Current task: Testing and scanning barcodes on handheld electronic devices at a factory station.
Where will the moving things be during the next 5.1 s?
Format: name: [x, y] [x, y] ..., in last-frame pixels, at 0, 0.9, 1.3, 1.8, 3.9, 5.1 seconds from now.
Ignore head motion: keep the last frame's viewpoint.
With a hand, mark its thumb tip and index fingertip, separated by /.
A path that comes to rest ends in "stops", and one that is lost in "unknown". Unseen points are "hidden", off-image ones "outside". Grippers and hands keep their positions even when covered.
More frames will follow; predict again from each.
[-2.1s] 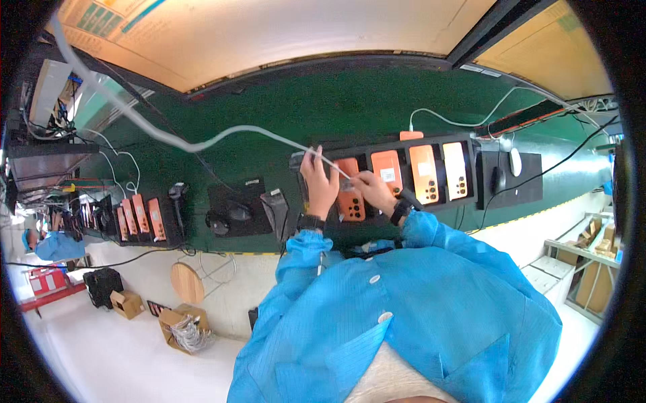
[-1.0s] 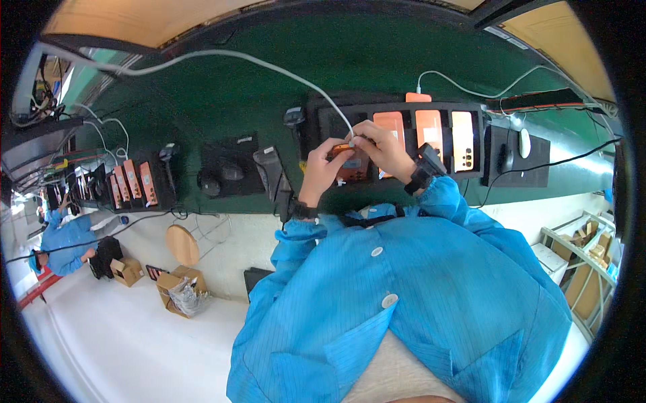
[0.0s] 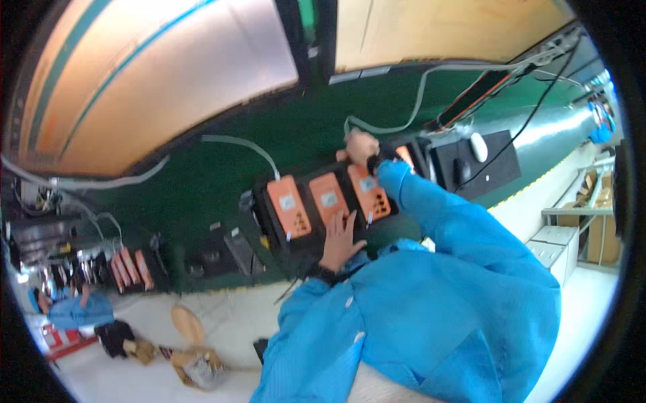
orange smartphone: [406, 158] [406, 158] [406, 158] [406, 158] [435, 191] [399, 206]
white charging cable: [396, 128] [473, 156] [472, 159] [508, 211] [521, 186] [453, 162]
black barcode scanner: hidden [434, 149] [427, 157] [443, 182] [439, 152] hidden
left hand: [362, 240]/[351, 212] [382, 219]/[376, 192] [408, 178]/[395, 147] [409, 177]/[394, 147] [430, 185]/[427, 179] [285, 309]/[286, 303]
right hand: [342, 148]/[352, 147] [424, 138]/[419, 141] [423, 171]/[435, 169] [443, 194]/[449, 186] [442, 171]/[436, 169] [286, 300]/[282, 293]

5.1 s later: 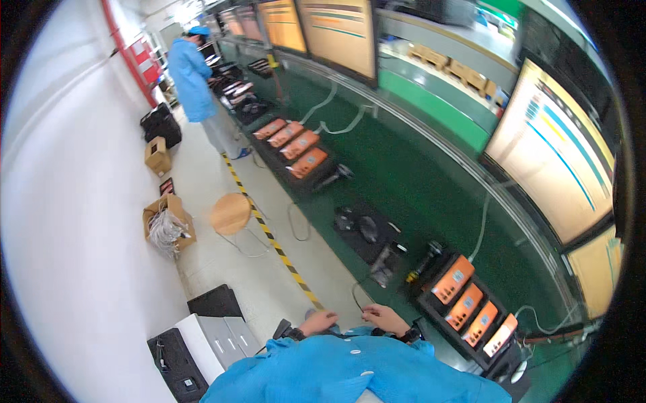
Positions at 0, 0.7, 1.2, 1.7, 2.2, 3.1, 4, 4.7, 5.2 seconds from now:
left hand: [337, 319]/[338, 316] [248, 249]/[248, 242] [242, 153]/[245, 144] [262, 102]/[272, 95] [247, 68]/[261, 66] [240, 64]/[250, 60] stops
right hand: [365, 316]/[363, 310] [249, 245]/[249, 242] [248, 148]/[249, 146] [271, 102]/[276, 99] [254, 75]/[259, 71] [244, 70]/[252, 66] [245, 68]/[253, 64] unknown

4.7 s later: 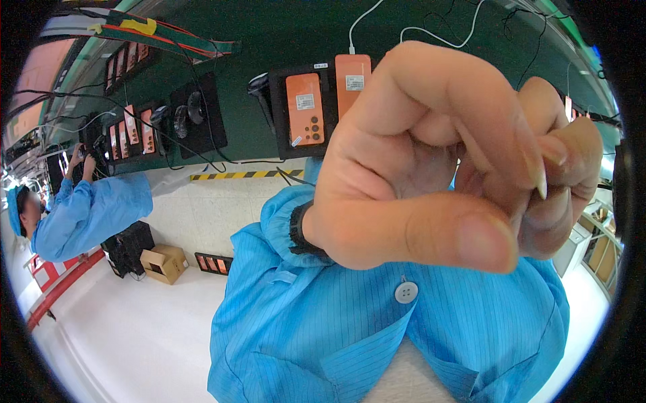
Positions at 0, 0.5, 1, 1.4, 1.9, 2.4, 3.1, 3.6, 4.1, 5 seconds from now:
white charging cable: [361, 18] [361, 18] [361, 18] [361, 18] [361, 18] [361, 18] [361, 18] [361, 18] [387, 0] [347, 24]
white charging cable: [451, 44] [451, 44] [451, 44] [451, 44] [451, 44] [451, 44] [451, 44] [451, 44] [472, 58] [511, 46]
left hand: [484, 274]/[510, 124] [480, 275]/[511, 122] [483, 283]/[518, 109] [482, 281]/[515, 111] [503, 249]/[512, 98] [488, 283]/[518, 130] [383, 100]/[388, 84] [358, 98]/[358, 83] [359, 60]/[349, 60] [298, 86]/[290, 83]

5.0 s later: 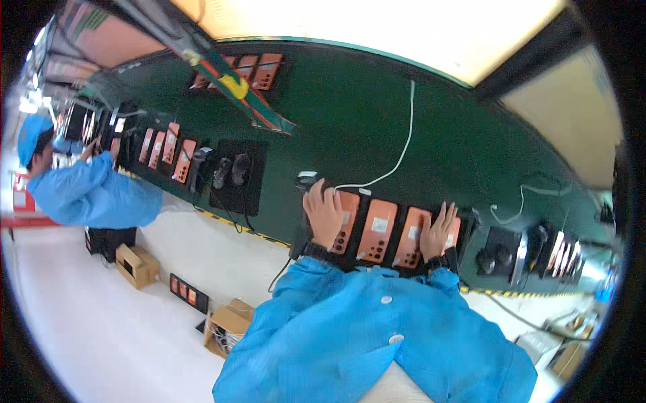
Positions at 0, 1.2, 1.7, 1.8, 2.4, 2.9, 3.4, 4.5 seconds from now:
white charging cable: [399, 161] hidden [507, 143] stops
black foam phone tray: [237, 74] [284, 68] [398, 147] [406, 171] [385, 236] stops
orange smartphone: [200, 79] [200, 79] [324, 155] [339, 183] [339, 234] [337, 221] [330, 222] [330, 222]
orange smartphone: [222, 71] [222, 71] [365, 148] [376, 174] [379, 243] [378, 236] stops
orange smartphone: [244, 70] [244, 70] [410, 170] [423, 200] [417, 251] [413, 240] [415, 235] [415, 235]
orange smartphone: [265, 72] [265, 72] [463, 186] [473, 212] [450, 259] [450, 246] stops
black barcode scanner: [470, 224] [470, 224] [470, 224] [470, 224] [470, 224] [470, 224] [483, 256] [468, 219]
left hand: [337, 195]/[332, 189] [348, 196]/[334, 181] [329, 184]/[315, 172] [296, 177]/[299, 165] [305, 233]/[295, 220] [337, 236]/[325, 216] [444, 237]/[450, 201] [441, 231]/[444, 215]
right hand: [428, 216]/[444, 204] [341, 91]/[340, 87] [464, 200]/[465, 197] [473, 222]/[473, 214] [451, 254]/[469, 243] [471, 228]/[476, 223] [472, 263]/[472, 262] [476, 203]/[479, 209]

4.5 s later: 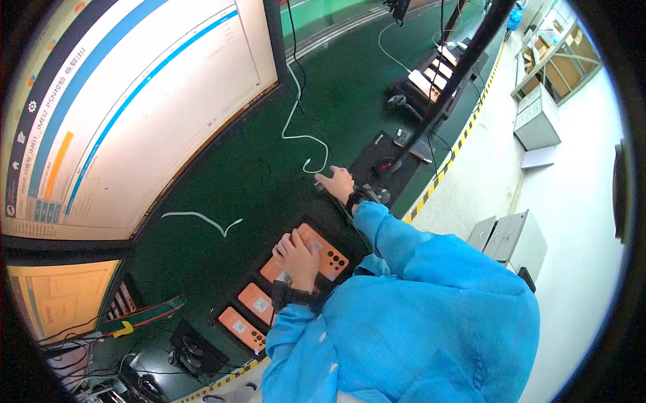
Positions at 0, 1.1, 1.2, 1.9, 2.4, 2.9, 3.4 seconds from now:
white charging cable: [205, 219] [205, 219] [205, 219] [205, 219] [205, 219] [181, 270] [201, 293]
white charging cable: [298, 136] [321, 182] [321, 181] [320, 178] [312, 167] stops
orange smartphone: [325, 252] [331, 253] [331, 253] [327, 251] [314, 241] stops
black barcode scanner with white label: [213, 322] [213, 322] [213, 322] [213, 322] [213, 322] [231, 310] [242, 349]
left hand: [310, 240]/[295, 231] [331, 244]/[324, 240] [332, 244]/[324, 239] [328, 246]/[317, 240] [236, 282]/[234, 279] [235, 310]/[234, 309] [248, 350]/[253, 352]
right hand: [319, 175]/[332, 169] [318, 237]/[314, 235] [318, 236]/[314, 236] [318, 235]/[313, 234] [272, 273]/[269, 263] [229, 292]/[220, 280] [252, 312]/[227, 296]

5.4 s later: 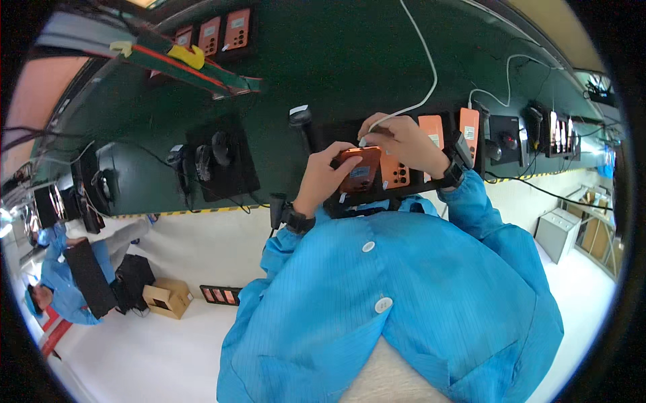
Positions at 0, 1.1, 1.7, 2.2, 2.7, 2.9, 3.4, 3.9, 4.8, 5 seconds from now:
white charging cable: hidden hidden [579, 116] [579, 116] [578, 119] [583, 124] [583, 138] [591, 140] [591, 128] [595, 140]
black barcode scanner: hidden hidden hidden hidden hidden [568, 123] [560, 124] [566, 138] [565, 124] [571, 131]
white charging cable: [435, 81] [401, 52] [401, 52] [401, 52] hidden hidden hidden hidden hidden hidden
orange smartphone: [359, 168] [360, 146] [330, 144] [330, 144] hidden hidden hidden hidden hidden hidden
left hand: [357, 160]/[353, 150] [356, 114]/[345, 101] [507, 203]/[507, 197] [542, 172]/[544, 165] [555, 152]/[553, 149] [557, 142]/[556, 138] [554, 129]/[553, 110] [554, 126]/[553, 108] [555, 135]/[554, 126] [556, 128]/[556, 115]
right hand: [372, 139]/[368, 136] [427, 165]/[420, 155] [507, 213]/[501, 208] [542, 175]/[538, 175] [557, 108]/[557, 112] [562, 113]/[560, 117] [556, 124]/[557, 128] [563, 142]/[563, 137] [561, 124]/[562, 124] [567, 132]/[568, 131]

